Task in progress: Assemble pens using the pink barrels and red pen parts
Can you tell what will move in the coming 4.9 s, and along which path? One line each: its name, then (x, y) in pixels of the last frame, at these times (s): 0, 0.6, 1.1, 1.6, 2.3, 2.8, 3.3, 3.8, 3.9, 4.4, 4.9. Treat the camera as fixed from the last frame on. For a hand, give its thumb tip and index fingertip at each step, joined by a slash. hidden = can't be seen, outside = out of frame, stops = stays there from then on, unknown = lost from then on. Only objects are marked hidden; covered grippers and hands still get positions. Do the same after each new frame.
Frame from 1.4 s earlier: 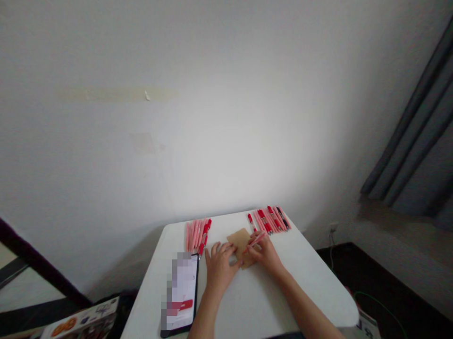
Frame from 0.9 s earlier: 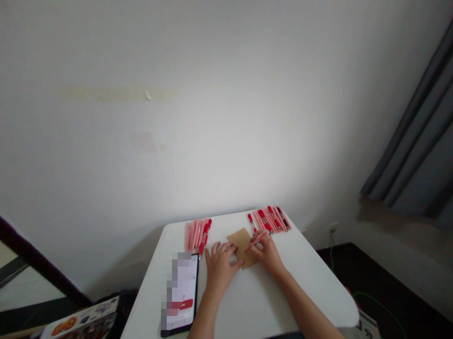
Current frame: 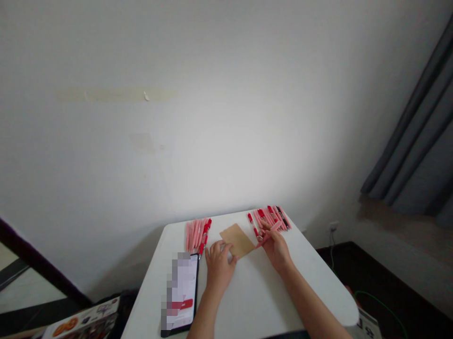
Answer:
pink barrel pen: (268, 235) (268, 237) (263, 232) (244, 239) (239, 239) (238, 239) (249, 226) (272, 218) stops
left hand: (233, 257)/(232, 246) (232, 254)/(232, 243) (226, 249)/(230, 242) (230, 245)/(228, 233) (223, 242)/(224, 238) (222, 241)/(222, 237) (224, 244)/(221, 232) stops
right hand: (265, 230)/(263, 224) (280, 223)/(267, 237) (261, 232)/(258, 225) (249, 242)/(244, 240) (252, 241)/(248, 238) (254, 237)/(250, 236) (264, 230)/(262, 231) (281, 226)/(279, 227) (283, 226)/(281, 227) (283, 229)/(281, 231) (282, 229)/(283, 231)

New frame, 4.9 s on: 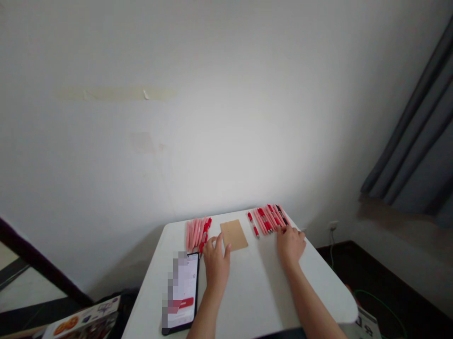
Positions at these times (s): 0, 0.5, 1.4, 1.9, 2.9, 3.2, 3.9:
red and clear click pen: (204, 237) (204, 237) (204, 237) (208, 237) (215, 236) (215, 236) (234, 239)
red and clear click pen: (208, 229) (208, 229) (208, 229) (212, 230) (218, 228) stops
left hand: (226, 244)/(222, 234) (228, 248)/(226, 238) (204, 248)/(203, 245) (204, 247)/(203, 245) (213, 245)/(210, 244) (213, 245)/(210, 244) (225, 242)/(225, 242)
right hand: (282, 228)/(283, 230) (251, 241)/(247, 239) (249, 244)/(244, 245) (262, 238)/(261, 237) (267, 234)/(266, 238) (267, 234)/(266, 239) (250, 240)/(248, 228)

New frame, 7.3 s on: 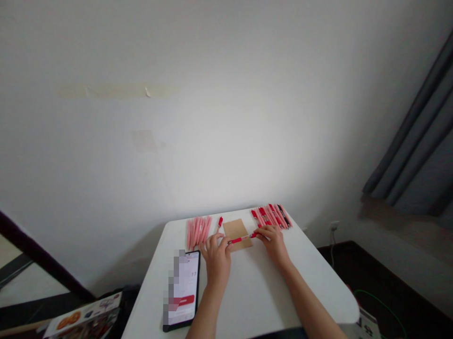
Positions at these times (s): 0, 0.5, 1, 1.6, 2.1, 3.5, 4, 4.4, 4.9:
red and clear click pen: (246, 238) (246, 237) (246, 237) (246, 237) (247, 235) (251, 230) stops
red rubber pen grip: (236, 241) (236, 239) (236, 239) (236, 238) (237, 237) (240, 231) stops

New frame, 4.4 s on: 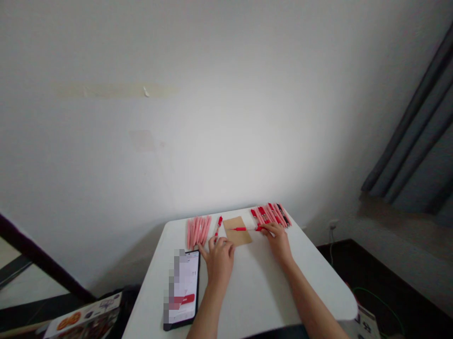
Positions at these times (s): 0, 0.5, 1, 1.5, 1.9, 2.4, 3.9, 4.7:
left hand: (232, 249)/(234, 246) (232, 244)/(232, 236) (225, 240)/(226, 237) (223, 241)/(225, 238) (223, 243)/(225, 242) (230, 251)/(232, 252) (229, 243)/(228, 238) (215, 241)/(217, 238)

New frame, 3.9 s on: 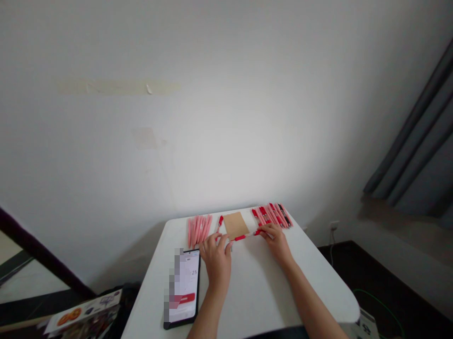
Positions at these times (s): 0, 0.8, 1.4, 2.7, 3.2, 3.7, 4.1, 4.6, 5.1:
red and clear click pen: (250, 234) (257, 227) (259, 224) (256, 227) (256, 229) (253, 237) (252, 238) (258, 231) (258, 230)
red rubber pen grip: (240, 237) (247, 228) (248, 224) (245, 228) (245, 229) (242, 242) (242, 243) (238, 241) (238, 245)
left hand: (229, 243)/(229, 237) (215, 241)/(217, 237) (231, 247)/(233, 249) (233, 251)/(233, 250) (232, 248)/(232, 249) (238, 247)/(239, 241) (237, 249)/(238, 245) (234, 247)/(235, 242) (238, 250)/(237, 246)
right hand: (260, 230)/(257, 231) (269, 226)/(264, 225) (271, 225)/(267, 223) (267, 226)/(263, 225) (267, 227)/(263, 225) (262, 233)/(259, 232) (263, 231)/(259, 231) (269, 228)/(264, 228) (270, 227)/(266, 226)

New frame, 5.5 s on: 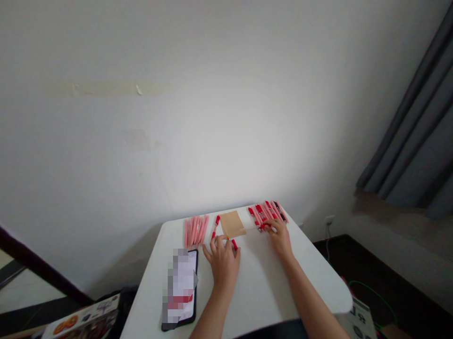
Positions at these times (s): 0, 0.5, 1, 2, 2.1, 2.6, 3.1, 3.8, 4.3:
red and clear click pen: (255, 229) (251, 235) (247, 236) (248, 235) (247, 234) (247, 233) stops
left hand: (236, 249)/(234, 245) (238, 246)/(237, 240) (234, 242)/(235, 239) (235, 243)/(235, 240) (233, 243)/(235, 242) stops
right hand: (266, 225)/(263, 225) (260, 230)/(257, 231) (256, 230)/(253, 232) (257, 229)/(254, 229) (257, 229)/(254, 229) (258, 228)/(254, 228) stops

